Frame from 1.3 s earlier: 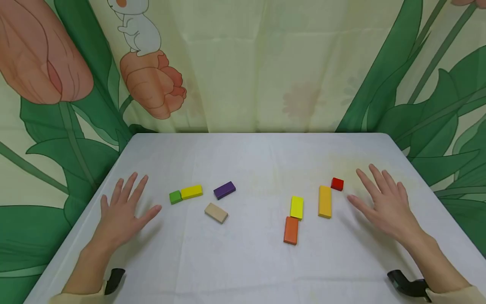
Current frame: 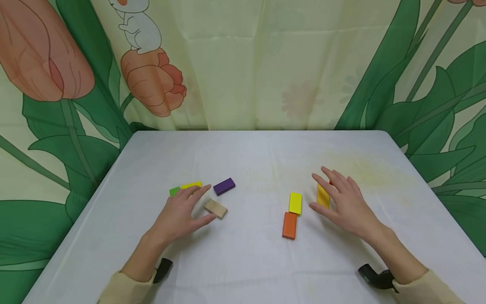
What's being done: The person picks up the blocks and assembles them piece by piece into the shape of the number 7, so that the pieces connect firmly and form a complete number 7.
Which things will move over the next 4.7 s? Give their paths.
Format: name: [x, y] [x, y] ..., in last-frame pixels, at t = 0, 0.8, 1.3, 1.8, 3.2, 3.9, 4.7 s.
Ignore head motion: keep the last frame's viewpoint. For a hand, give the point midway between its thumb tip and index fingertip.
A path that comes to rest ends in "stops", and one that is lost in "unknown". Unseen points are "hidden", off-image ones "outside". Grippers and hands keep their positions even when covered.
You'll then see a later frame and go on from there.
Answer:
natural wood block: [216, 209] [218, 209] [221, 211] [227, 214] [250, 225] [252, 222] [254, 223]
orange block: [289, 225] [289, 225] [289, 225] [290, 226] [270, 204] [265, 197] [262, 199]
left hand: [214, 202] [222, 212] [225, 213] [231, 217] [253, 228] stops
right hand: [315, 192] [301, 206] [295, 215] [289, 226] [271, 205] [268, 197] [265, 197]

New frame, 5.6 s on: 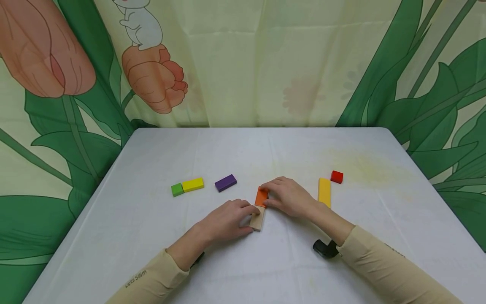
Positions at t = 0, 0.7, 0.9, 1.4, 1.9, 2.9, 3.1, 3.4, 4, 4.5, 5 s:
bright yellow block: [300, 192] [300, 192] [300, 192] [300, 192] [299, 193] [296, 197] [296, 196] [296, 195] [279, 188] [269, 182] [267, 181]
right hand: [264, 197] [264, 201] [264, 203] [264, 204] [270, 199] [300, 199] [301, 201] [299, 201] [284, 192] [272, 187] [269, 186]

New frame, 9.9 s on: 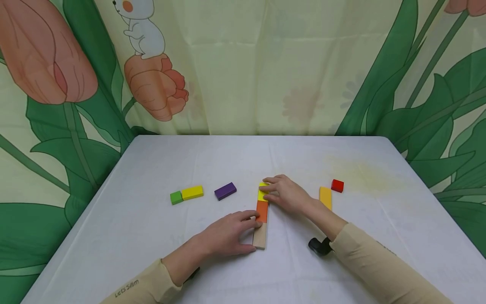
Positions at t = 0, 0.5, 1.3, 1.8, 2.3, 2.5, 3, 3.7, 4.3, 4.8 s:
long golden-yellow block: [325, 199] [325, 199] [325, 199] [325, 199] [325, 199] [325, 199] [324, 201] [323, 200] [306, 191] [293, 184]
right hand: [265, 194] [265, 196] [273, 191] [288, 188] [311, 190] [319, 193] [327, 202] [325, 203] [309, 192] [295, 185]

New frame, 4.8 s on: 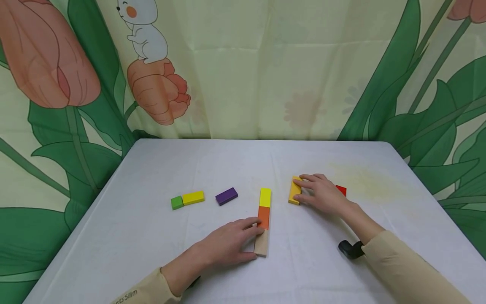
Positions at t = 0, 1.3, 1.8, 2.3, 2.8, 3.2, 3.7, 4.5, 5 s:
long golden-yellow block: [295, 190] [275, 180] stops
right hand: [297, 191] [278, 179] [277, 179] [267, 189] [267, 197] [268, 198] [268, 198] [269, 199] [273, 190]

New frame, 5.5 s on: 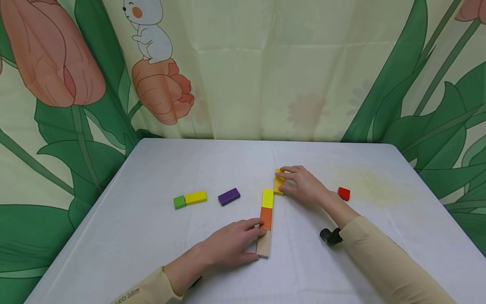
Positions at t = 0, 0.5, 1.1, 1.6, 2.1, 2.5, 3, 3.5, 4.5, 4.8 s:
right hand: [281, 182] [280, 183] [280, 183] [281, 183] [280, 179] [281, 172] stops

